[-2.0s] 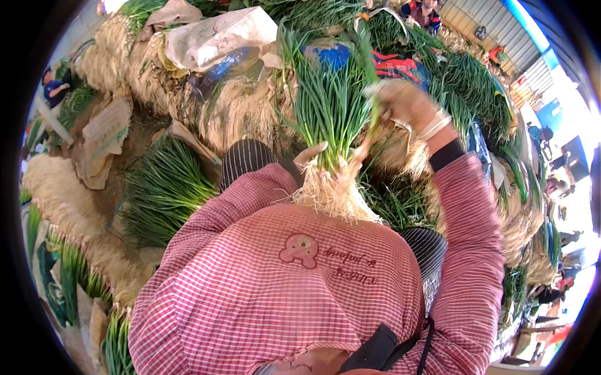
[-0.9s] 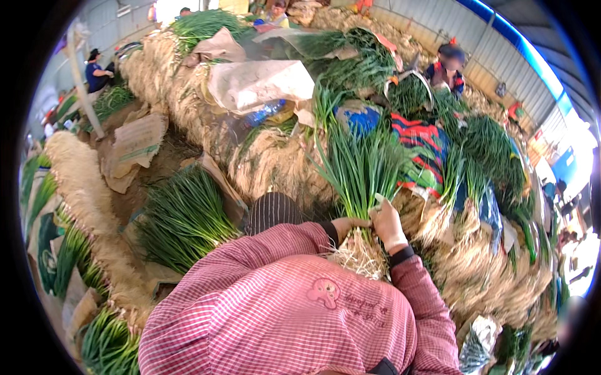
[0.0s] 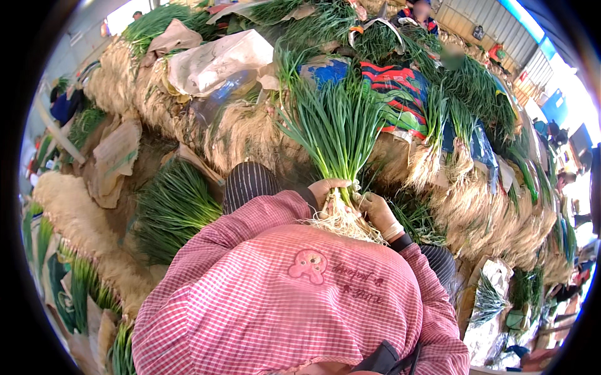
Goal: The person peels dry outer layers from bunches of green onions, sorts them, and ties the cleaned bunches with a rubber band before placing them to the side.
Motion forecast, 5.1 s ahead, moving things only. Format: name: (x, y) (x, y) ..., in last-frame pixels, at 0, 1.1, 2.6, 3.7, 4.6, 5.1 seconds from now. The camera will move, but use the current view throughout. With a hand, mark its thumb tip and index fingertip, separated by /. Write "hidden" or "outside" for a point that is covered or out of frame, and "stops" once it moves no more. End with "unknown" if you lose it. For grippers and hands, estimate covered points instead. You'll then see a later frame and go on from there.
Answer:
large bunch of green onions: (338, 155) (335, 151) (386, 34) (353, 56) (130, 161) (184, 243)
left hand: (349, 181)/(358, 187) (343, 183)/(356, 181) outside outside (124, 155)/(128, 151) (201, 248)/(205, 252)
right hand: (355, 197)/(356, 206) (363, 149)/(366, 153) (406, 112)/(391, 89) (377, 107)/(375, 88) (384, 209)/(383, 208) (359, 199)/(362, 193)

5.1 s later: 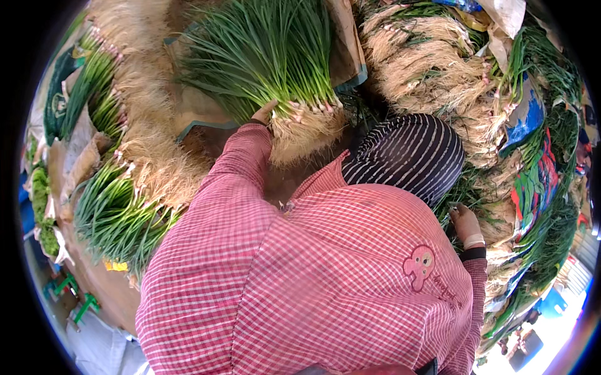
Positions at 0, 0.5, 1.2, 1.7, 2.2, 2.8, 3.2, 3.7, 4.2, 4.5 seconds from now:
bunch of peeled green onions: hidden hidden hidden hidden hidden hidden hidden hidden (512, 227) (496, 205)
left hand: (277, 101)/(272, 102) (263, 91)/(250, 112) (265, 97)/(251, 113) (327, 100)/(328, 93) (324, 102)/(326, 100) (293, 36)/(295, 38) (504, 149)/(508, 142) (418, 197)/(417, 190) (478, 204)/(479, 200) (487, 207)/(486, 205)
right hand: (451, 211)/(454, 206) (439, 215)/(441, 210) (420, 220)/(419, 218) (419, 222)/(419, 218) (417, 227)/(416, 223) (445, 223)/(451, 216) (403, 209)/(418, 198) (431, 222)/(432, 216) (504, 218)/(503, 225) (473, 214)/(472, 214)

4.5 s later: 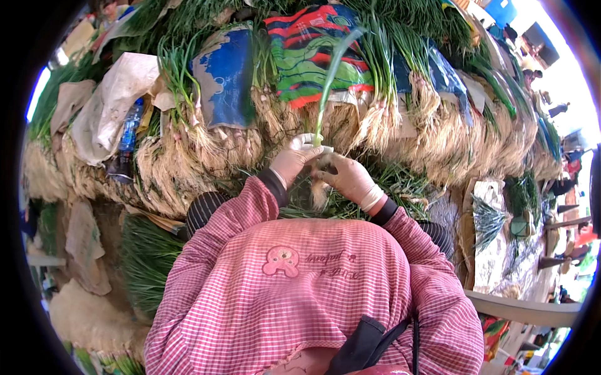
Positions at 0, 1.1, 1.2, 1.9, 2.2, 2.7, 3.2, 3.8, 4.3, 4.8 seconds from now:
bunch of peeled green onions: (320, 127) (308, 118) (292, 108) (306, 127) (306, 130) (306, 134) (307, 134) (296, 131) (266, 116) (301, 134)
left hand: (317, 144)/(321, 139) (316, 135)/(323, 135) (300, 119)/(314, 118) (320, 144)/(319, 143) (324, 155)/(319, 149) (316, 152)/(324, 155) (323, 173)/(316, 145) (306, 155)/(314, 144) (288, 125)/(298, 112) (320, 158)/(321, 152)
right hand: (319, 171)/(325, 167) (360, 106)/(364, 106) (385, 101)/(392, 99) (340, 132)/(339, 133) (322, 140)/(328, 143) (326, 131)/(315, 129) (334, 165)/(337, 153) (356, 156)/(354, 155) (363, 105)/(371, 108) (332, 146)/(325, 153)

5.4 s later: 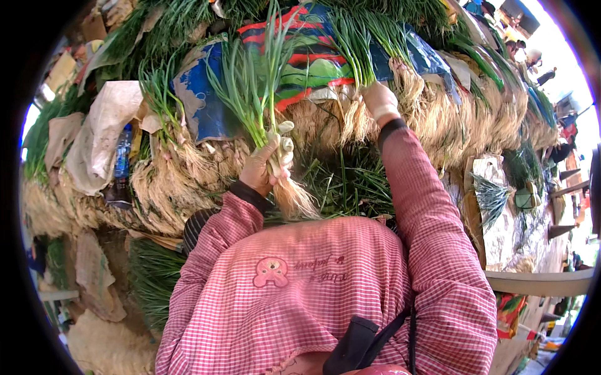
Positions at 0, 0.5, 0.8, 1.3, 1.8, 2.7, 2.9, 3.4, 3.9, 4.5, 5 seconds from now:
bunch of peeled green onions: (263, 122) (290, 130) (288, 127) (259, 124) (282, 128) (286, 135) (261, 125) (269, 124) (280, 132) (285, 132) (272, 133)
left hand: (277, 137)/(290, 129) (309, 153)/(314, 151) (313, 155)/(318, 156) (284, 130)/(296, 118) (304, 151)/(310, 153) (307, 160)/(311, 163) (281, 143)/(288, 140) (294, 147)/(300, 145) (302, 155)/(308, 159) (305, 158)/(311, 159) (285, 150)/(296, 140)
right hand: (359, 93)/(367, 96) (316, 160)/(322, 163) (329, 130)/(323, 133) (365, 89)/(371, 86) (315, 161)/(314, 155) (310, 140)/(310, 140) (325, 140)/(329, 135) (312, 147)/(320, 143) (331, 125)/(327, 129) (310, 130)/(315, 132) (336, 154)/(335, 158)

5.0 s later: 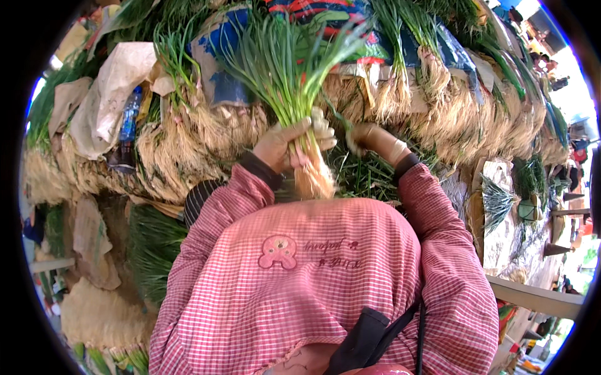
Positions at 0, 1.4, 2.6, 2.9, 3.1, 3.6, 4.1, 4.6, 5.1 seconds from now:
bunch of peeled green onions: (293, 103) (293, 95) (308, 106) (302, 102) (301, 103) (288, 97) (277, 89) (297, 100) (302, 102)
left hand: (305, 123)/(317, 113) (310, 116)/(323, 107) (329, 138)/(336, 146) (325, 132)/(326, 126) (323, 126)/(327, 124) (305, 110)/(312, 117) (296, 101)/(310, 93) (318, 120)/(326, 122) (318, 116)/(329, 114)
right hand: (354, 133)/(351, 137) (357, 109)/(358, 110) (341, 92)/(341, 92) (393, 109)/(383, 107) (345, 147)/(338, 132) (402, 155)/(393, 148) (377, 72)/(383, 77) (361, 101)/(366, 101) (334, 133)/(340, 127)

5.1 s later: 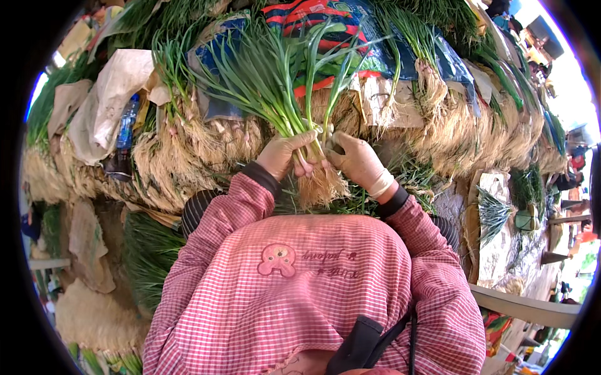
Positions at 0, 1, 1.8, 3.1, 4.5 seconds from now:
bunch of peeled green onions: (295, 117) (298, 121) (288, 113) (269, 100) (282, 120)
small bunch of unpeeled green onions: (426, 64) (426, 64) (426, 64) (398, 25) (373, 52)
left hand: (310, 132)/(322, 130) (321, 155)/(320, 158) (299, 137)/(316, 122) (305, 129)/(313, 123) (312, 168)/(312, 160)
right hand: (327, 149)/(334, 142) (319, 128)/(327, 125) (373, 133)/(373, 131) (394, 30)/(398, 27) (361, 62)/(365, 62)

